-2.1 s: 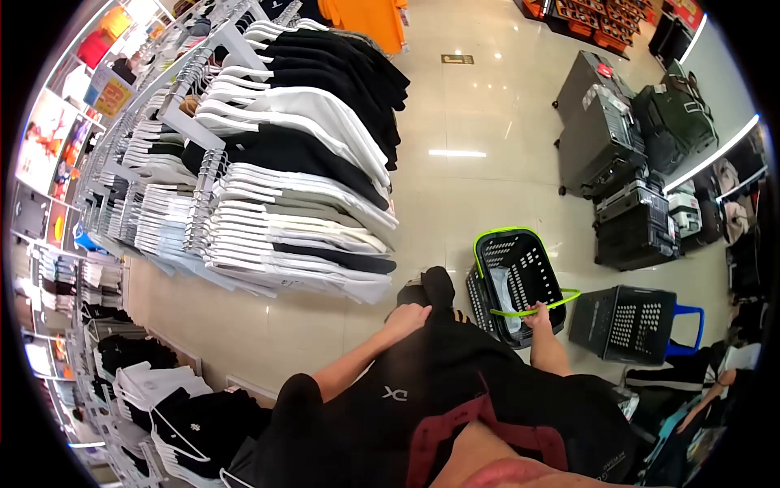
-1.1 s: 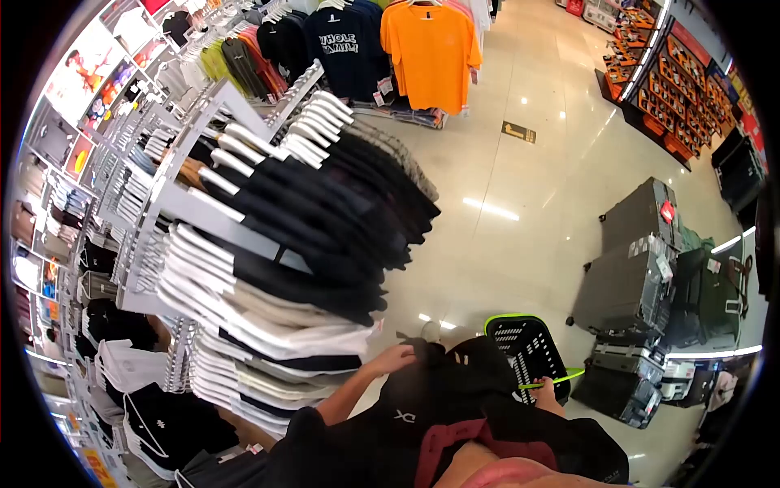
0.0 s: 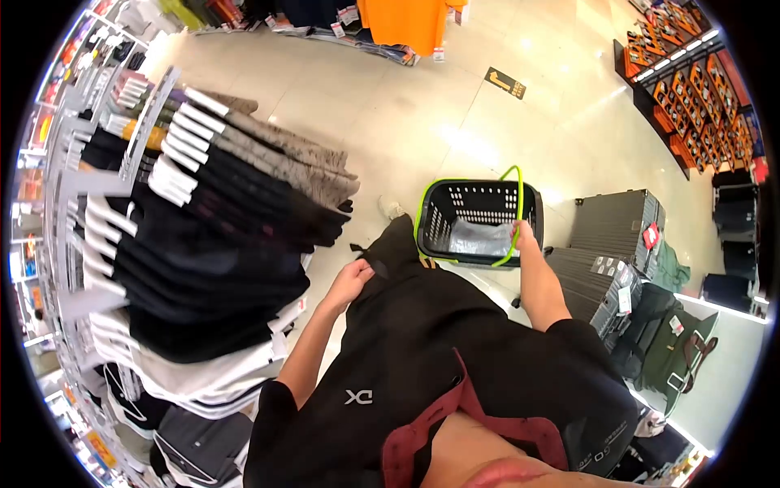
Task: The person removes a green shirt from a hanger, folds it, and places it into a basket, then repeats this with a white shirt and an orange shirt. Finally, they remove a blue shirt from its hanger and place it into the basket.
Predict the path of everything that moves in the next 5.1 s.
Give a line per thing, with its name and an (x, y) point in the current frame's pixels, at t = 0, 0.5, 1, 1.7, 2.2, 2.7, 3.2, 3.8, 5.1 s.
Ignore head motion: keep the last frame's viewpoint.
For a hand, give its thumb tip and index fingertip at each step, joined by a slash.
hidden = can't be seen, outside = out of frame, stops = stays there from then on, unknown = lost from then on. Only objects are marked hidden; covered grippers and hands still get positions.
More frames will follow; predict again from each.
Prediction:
black shopping basket with green rim: (478, 223) (422, 111) (360, 68) (369, 68) (360, 52) (317, 31) (303, 41) (303, 37) (313, 45)
orange T-shirt: (408, 23) (408, 23) (408, 23) (408, 23) (408, 23) (408, 23) (408, 23) (408, 23) outside
left hand: (373, 268)/(372, 274) (359, 109)/(369, 105) (369, 36)/(368, 38) outside/(369, 1) unknown
right hand: (513, 220)/(514, 222) (460, 112)/(462, 115) (396, 71)/(397, 75) (396, 74)/(397, 78) (386, 63)/(386, 67) (338, 41)/(337, 43) (320, 43)/(318, 49) (344, 34)/(348, 41) outside

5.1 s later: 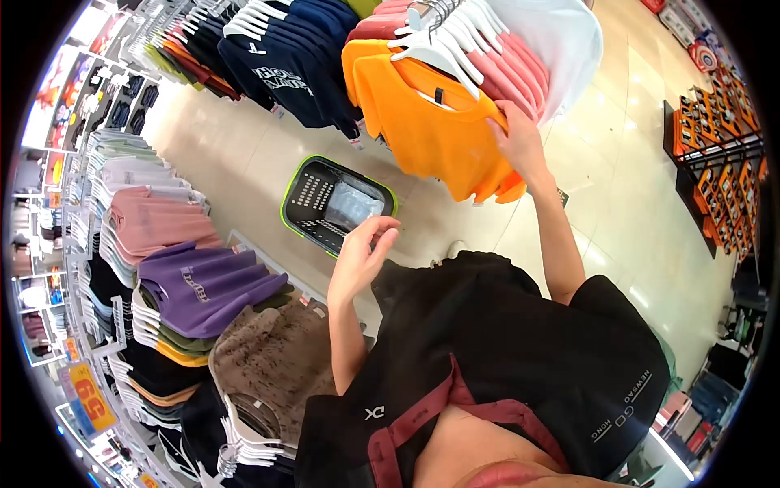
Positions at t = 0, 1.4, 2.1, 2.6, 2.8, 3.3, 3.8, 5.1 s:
orange T-shirt: (433, 132) (397, 135) (338, 174) (349, 180) (351, 179) (359, 165) (366, 156) (361, 140)
white plastic hanger: (439, 57) (394, 51) (345, 70) (374, 91) (381, 98) (399, 92) (394, 74) (358, 62)
left hand: (393, 231)/(395, 225) (240, 149)/(225, 133) (187, 181)/(206, 174) (191, 181)/(210, 163) (193, 175)/(214, 164) (202, 162)/(221, 163) (215, 154)/(226, 150) (281, 172)/(289, 173)
right hand: (492, 117)/(499, 104) (414, 105)/(427, 96) (299, 135)/(316, 112) (308, 148)/(319, 131) (312, 157)/(321, 139) (332, 148)/(342, 128) (321, 124)/(332, 108) (289, 113)/(299, 89)

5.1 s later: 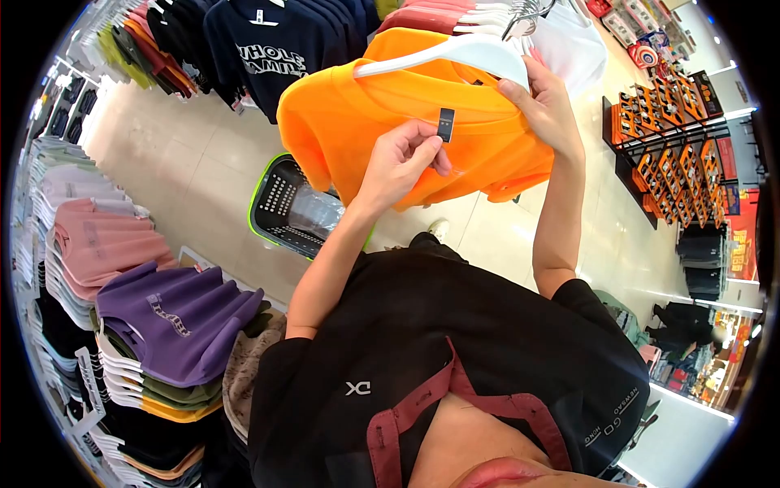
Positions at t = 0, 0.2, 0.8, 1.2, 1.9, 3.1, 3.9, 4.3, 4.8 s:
orange T-shirt: (414, 128) (415, 127) (421, 130) (419, 127) (415, 126) (425, 144) (430, 149) (438, 157) (450, 163)
white plastic hanger: (469, 51) (470, 52) (478, 60) (475, 60) (469, 50) (482, 58) (486, 64) (491, 76) (514, 86)
left hand: (435, 139)/(441, 142) (435, 141)/(443, 143) (436, 148)/(446, 150) (425, 142)/(440, 146) (402, 139)/(422, 143) (390, 134)/(410, 133) (333, 114)/(350, 110) (349, 103)/(345, 93) (398, 104)/(377, 88)
right hand: (498, 80)/(492, 61) (497, 82)/(492, 66) (501, 90)/(496, 77) (497, 88)/(493, 74) (494, 81)/(487, 62) (507, 88)/(502, 72) (508, 93)/(503, 80) (508, 104)/(507, 93) (561, 137)/(538, 108)

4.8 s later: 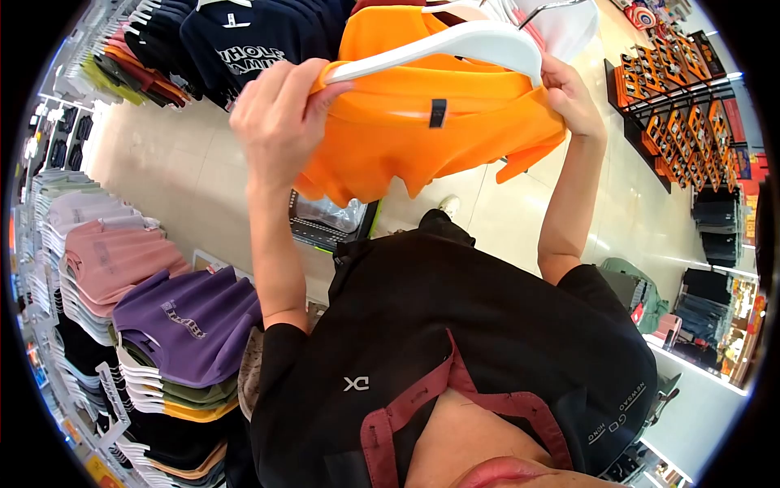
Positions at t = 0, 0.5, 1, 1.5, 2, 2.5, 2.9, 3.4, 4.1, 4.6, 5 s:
orange T-shirt: (417, 134) (370, 106) (308, 107) (326, 106) (401, 106) (387, 118) (385, 114) (386, 117) (416, 128) (395, 128) (401, 125)
white plastic hanger: (475, 40) (168, 24) (144, 30) (125, 35) (364, 18) (366, 27) (359, 25) (371, 21) (462, 36) (428, 29) (443, 32)
left hand: (348, 81)/(323, 69) (155, 41)/(144, 31) unknown
right hand: (542, 91)/(515, 64) (469, 145)/(464, 135) (417, 186)/(410, 174) (408, 186)/(405, 175) (425, 101)/(415, 95) (455, 79)/(416, 98) (452, 76)/(411, 93) (453, 75)/(411, 101) (473, 99)/(431, 115) (452, 98)/(415, 121) (457, 101)/(419, 119)

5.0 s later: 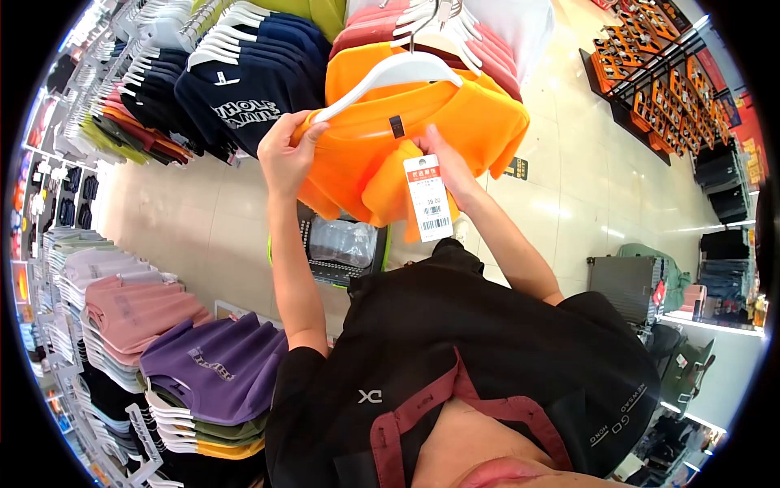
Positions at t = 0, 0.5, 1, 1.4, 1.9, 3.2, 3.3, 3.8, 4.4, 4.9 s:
orange T-shirt: (385, 156) (402, 151) (403, 156) (423, 176) (431, 171) (315, 203) (298, 211) (274, 226) (256, 242) (248, 261)
white plastic hanger: (405, 68) (413, 70) (453, 108) (460, 119) (469, 114) (599, 64) (597, 66) (446, 42) (435, 44) (434, 43)
left hand: (325, 123)/(314, 116) (327, 120)/(315, 111) (368, 132)/(353, 121) (374, 149)/(362, 137) (332, 129)/(324, 114) (266, 165)/(281, 157) (244, 177)/(258, 166) (212, 211)/(219, 199) (215, 224)/(221, 215) (210, 241)/(213, 232)
right hand: (430, 126)/(402, 148) (417, 182)/(420, 175) (489, 106)/(494, 92) (478, 125)/(483, 125) (488, 126)/(495, 127) (601, 83)/(583, 68) (603, 78)/(580, 66) (465, 47)/(480, 54) (458, 73)/(469, 60) (374, 113)/(373, 93)

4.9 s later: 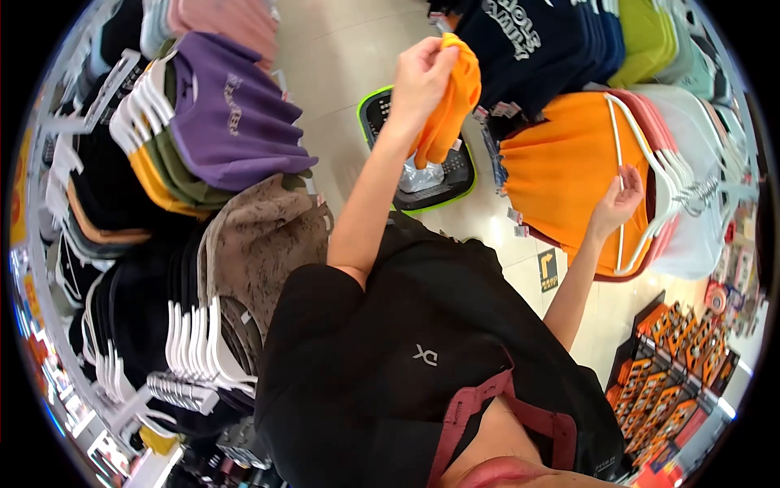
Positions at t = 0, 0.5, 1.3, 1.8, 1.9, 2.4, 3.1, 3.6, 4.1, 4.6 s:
black shopping basket with green rim: (427, 165) (427, 165) (427, 165) (427, 165) (427, 165) (427, 165) (427, 165) (427, 165) (427, 165) (372, 11)
orange T-shirt: (448, 104) (419, 151) (406, 144) stops
left hand: (455, 49)/(461, 48) (436, 142)/(430, 136) (450, 207)/(447, 203) (391, 188)/(392, 188) (383, 194)/(383, 194) (377, 230)/(378, 232) (398, 126)/(396, 129) (415, 128)/(413, 134) (397, 67)/(396, 72) (319, 124)/(322, 134)
right hand: (620, 178)/(636, 172) (534, 174)/(538, 156) (545, 203)/(543, 189) (493, 156)/(491, 145) (480, 146)/(478, 135) (441, 135)/(438, 129) (480, 93)/(480, 96) (475, 76)/(474, 77) (482, 66)/(481, 66) (384, 32)/(384, 26)

